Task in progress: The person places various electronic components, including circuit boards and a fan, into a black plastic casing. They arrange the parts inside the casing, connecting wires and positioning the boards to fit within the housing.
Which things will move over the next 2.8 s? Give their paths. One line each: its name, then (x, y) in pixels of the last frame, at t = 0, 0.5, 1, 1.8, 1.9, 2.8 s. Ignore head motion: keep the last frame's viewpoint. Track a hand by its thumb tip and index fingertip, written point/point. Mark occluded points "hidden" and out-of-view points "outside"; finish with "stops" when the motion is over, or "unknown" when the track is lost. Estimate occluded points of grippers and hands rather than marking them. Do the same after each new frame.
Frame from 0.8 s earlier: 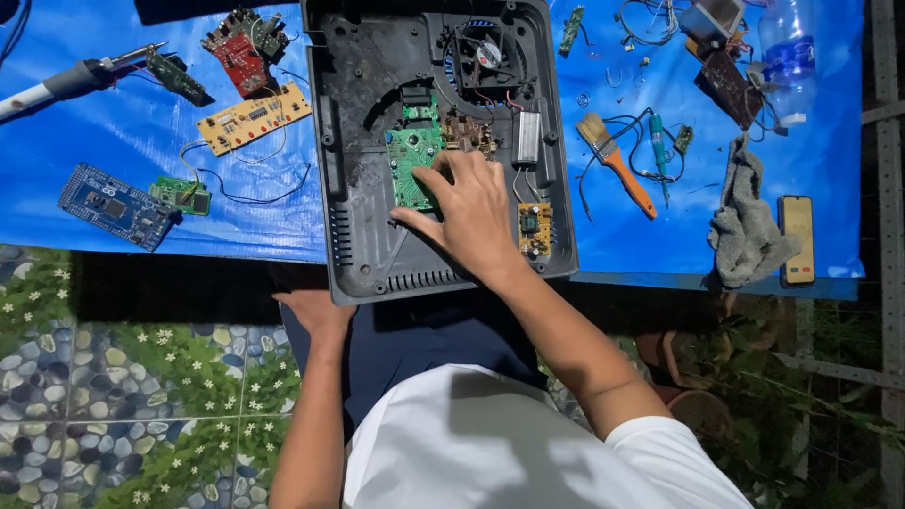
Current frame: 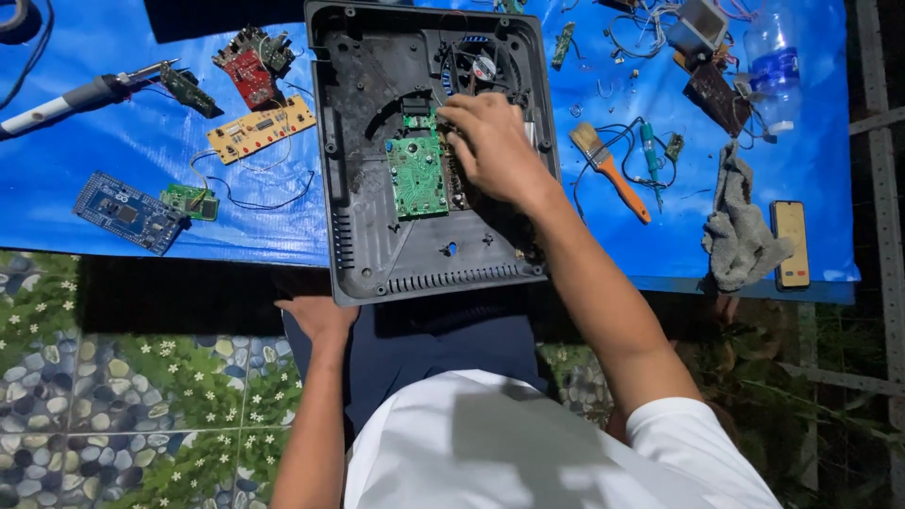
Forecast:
left hand: (350, 296)/(325, 310) (349, 291)/(336, 316) (319, 291)/(329, 319) (349, 293)/(334, 313) (357, 293)/(331, 311) (326, 312)/(321, 323)
right hand: (449, 140)/(439, 108) (434, 152)/(423, 115) (418, 201)/(410, 149) (432, 145)/(425, 110) (433, 145)/(426, 111) (634, 169)/(657, 132)

